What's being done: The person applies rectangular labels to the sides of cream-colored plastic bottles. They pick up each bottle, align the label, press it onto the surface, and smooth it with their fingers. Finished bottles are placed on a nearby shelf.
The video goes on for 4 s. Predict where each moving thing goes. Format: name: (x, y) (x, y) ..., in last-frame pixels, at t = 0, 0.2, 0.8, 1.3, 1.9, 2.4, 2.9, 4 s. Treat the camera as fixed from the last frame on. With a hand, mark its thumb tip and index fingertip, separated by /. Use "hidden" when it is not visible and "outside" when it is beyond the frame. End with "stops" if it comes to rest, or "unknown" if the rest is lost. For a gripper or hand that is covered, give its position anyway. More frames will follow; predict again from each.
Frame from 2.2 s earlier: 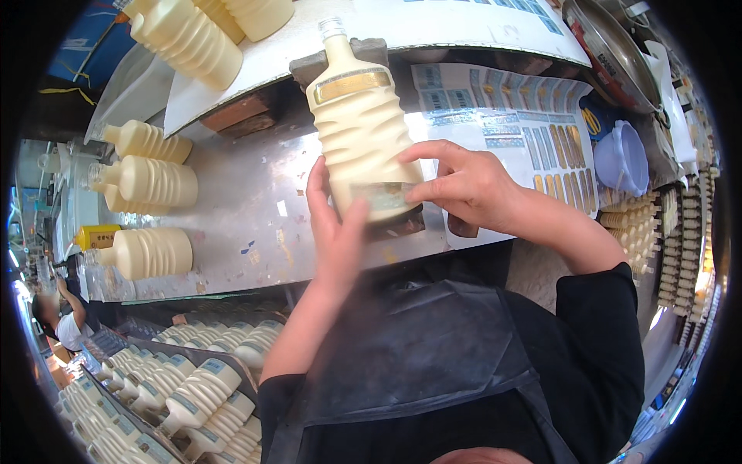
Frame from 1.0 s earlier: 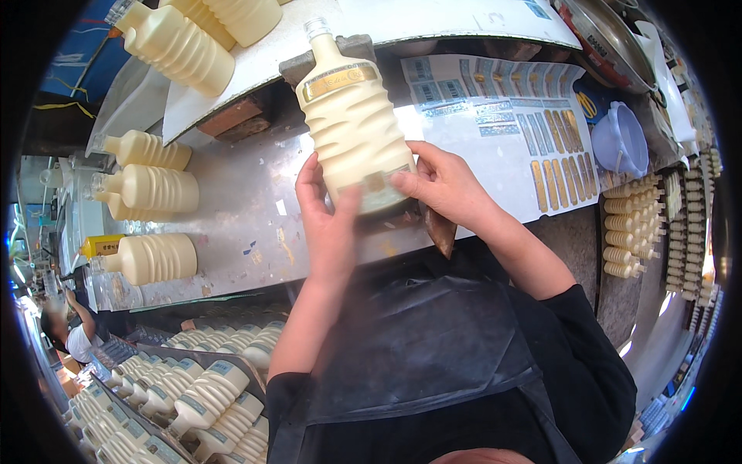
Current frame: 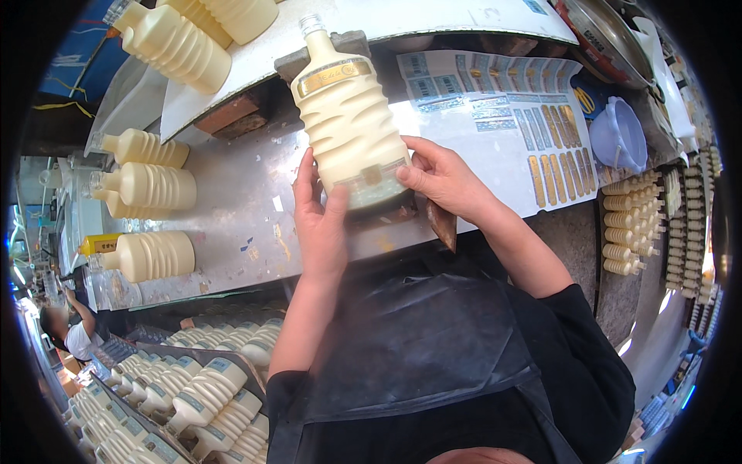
blue-grey rectangular label with gold crest: (370, 186) (371, 185) (373, 185) (371, 185) (371, 185) (371, 184) (376, 182) (354, 187)
left hand: (343, 183)/(310, 148) (344, 183)/(310, 149) (351, 179)/(308, 151) (353, 181)/(313, 151) (330, 192)/(308, 161) (341, 191)/(319, 162) (369, 207)/(319, 164) (346, 206)/(310, 166)
right hand: (393, 168)/(389, 142) (394, 171)/(393, 143) (391, 162)/(400, 133) (390, 176)/(399, 145) (397, 167)/(393, 142) (394, 172)/(394, 144) (416, 148)/(400, 141) (415, 175)/(385, 147)

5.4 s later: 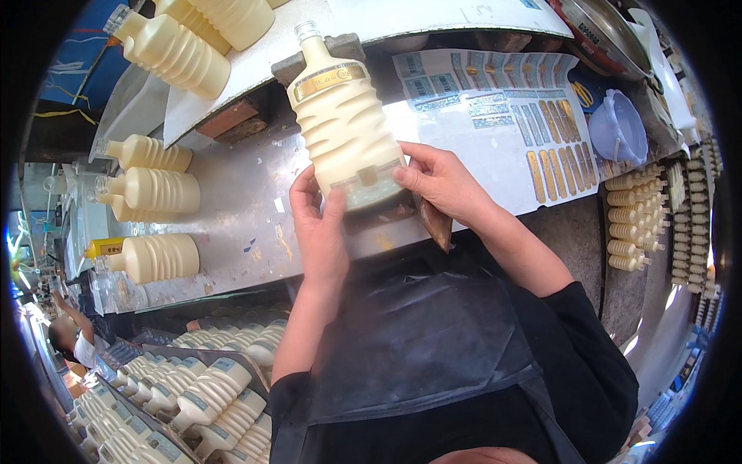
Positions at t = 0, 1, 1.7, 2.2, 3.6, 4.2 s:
flat brown scraper: (436, 224) (412, 160) (411, 161) (428, 216) hidden (389, 178)
blue-grey rectangular label with gold crest: (366, 186) (367, 184) (369, 186) (372, 185) (377, 173) (357, 190)
left hand: (338, 187)/(316, 164) (330, 187)/(306, 163) (326, 180)/(312, 156) (329, 180)/(311, 159) (308, 187)/(320, 165) (327, 190)/(317, 165)
right hand: (391, 169)/(382, 151) (412, 173)/(409, 143) (423, 147)/(418, 129) (393, 163)/(390, 145) (360, 243)/(342, 232) (389, 182)/(401, 162)

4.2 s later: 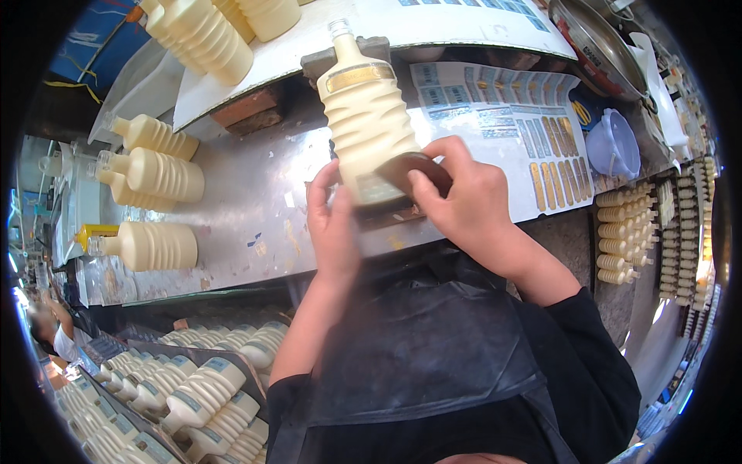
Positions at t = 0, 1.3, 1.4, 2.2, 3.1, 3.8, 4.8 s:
flat brown scraper: (412, 174) (429, 168) (429, 167) (405, 198) hidden (413, 186) (449, 162)
blue-grey rectangular label with gold crest: (373, 187) (380, 184) (380, 184) (388, 176) (392, 171) (381, 187) (407, 173)
left hand: (345, 184)/(335, 159) (343, 176)/(326, 152) (342, 176)/(326, 152) (355, 184)/(337, 161) (333, 190)/(342, 164) (358, 171)/(328, 152) (396, 197)/(352, 146)
right hand: (411, 178)/(423, 160) (435, 162)/(441, 140) (436, 159)/(441, 137) (422, 210)/(425, 208) (374, 235)/(361, 217) (425, 178)/(431, 154) (436, 123)/(421, 120)

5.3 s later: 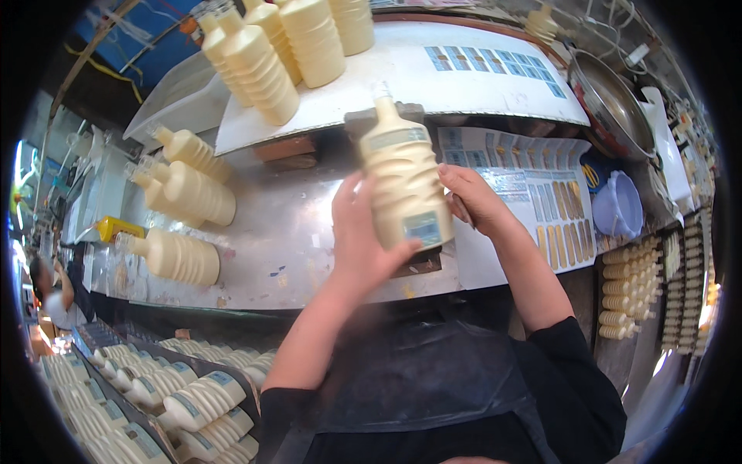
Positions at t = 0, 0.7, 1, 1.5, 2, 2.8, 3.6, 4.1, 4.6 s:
cream ribbed bottle: (405, 182) (432, 233) (304, 262) (211, 258) (241, 184) stops
cream ribbed bottle: (197, 194) (197, 194) (197, 194) (197, 194) (197, 194) (213, 238) (396, 183) (398, 185) (385, 186)
flat brown scraper: (461, 210) (497, 268) (509, 247) (500, 244) (488, 238) (487, 260) (442, 262) (483, 288) hidden
left hand: (404, 227)/(369, 170) (450, 229)/(428, 197) (269, 239)/(243, 217) (180, 225)/(169, 235) (223, 157)/(212, 161) (173, 199)/(158, 192) (406, 198)/(363, 159) (402, 203)/(362, 166) (382, 193)/(348, 164)
right hand: (436, 168)/(430, 189) (460, 257)/(443, 208) (477, 223)/(455, 190) (469, 216)/(453, 205) (457, 211)/(445, 201) (456, 229)/(442, 220) (415, 212)/(420, 184) (474, 246)/(470, 241) (533, 286)/(539, 273)

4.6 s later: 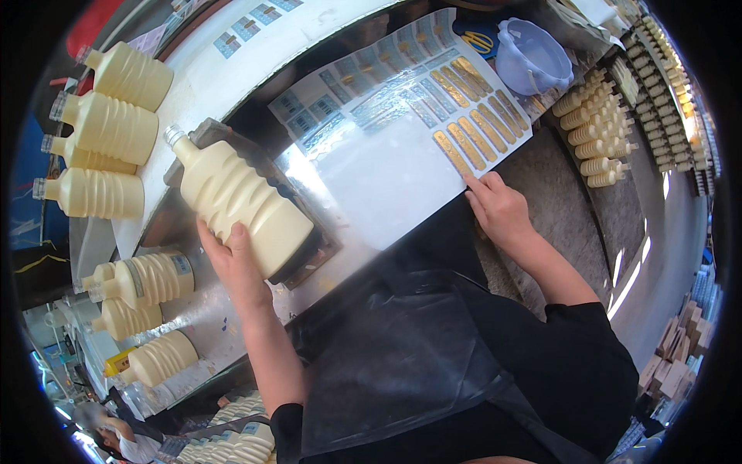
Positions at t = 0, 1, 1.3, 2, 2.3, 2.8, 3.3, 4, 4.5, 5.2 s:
flat brown scraper: hidden hidden (481, 222) (316, 243) (284, 188) (282, 194) (288, 176) (282, 190) (285, 180) (281, 183)
gold strip label: (452, 155) (457, 155) (407, 165) (205, 223) (204, 177) (207, 175) stops
left hand: (236, 222)/(205, 210) (316, 246)/(304, 235) (348, 234)/(332, 220) (203, 214)/(195, 208) (187, 193)/(192, 195) (195, 187)/(197, 200) (197, 186)/(192, 191) (205, 176)/(197, 175) (205, 176)/(197, 175) (200, 179)/(194, 175)
right hand: (470, 197)/(468, 180) (471, 184)/(467, 172) (445, 183)/(437, 179) (243, 203)/(235, 194) (227, 156)/(237, 161) (230, 154)/(244, 159) (237, 140)/(241, 139) (222, 157)/(223, 150) (226, 148)/(224, 150) (224, 148)/(222, 150)

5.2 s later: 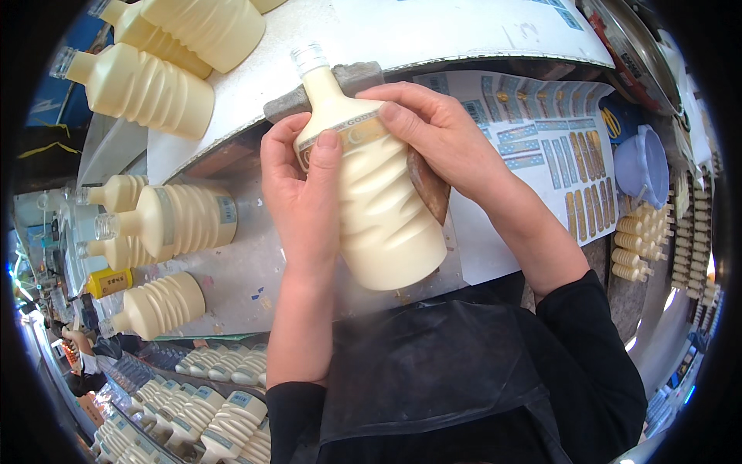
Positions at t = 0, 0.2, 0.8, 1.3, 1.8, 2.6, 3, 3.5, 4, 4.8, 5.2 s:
flat brown scraper: (429, 186) (429, 186) (426, 187) (426, 185) (396, 107) (423, 204) (423, 204) (436, 199) (431, 203) (428, 199) (444, 188)
gold strip label: (349, 135) (349, 135) (350, 135) (351, 133) (350, 137) (350, 139) (352, 139) (359, 139) (356, 138) (355, 136) (367, 134)
right hand: (377, 108)/(358, 103) (376, 107)/(357, 103) (375, 108)/(357, 105) (386, 98)/(364, 101) (424, 123)/(419, 95) (358, 138)/(387, 107) (361, 137)/(388, 105) (376, 129)/(389, 104) (366, 135)/(391, 108) (368, 134)/(389, 106) (397, 111)/(391, 97)

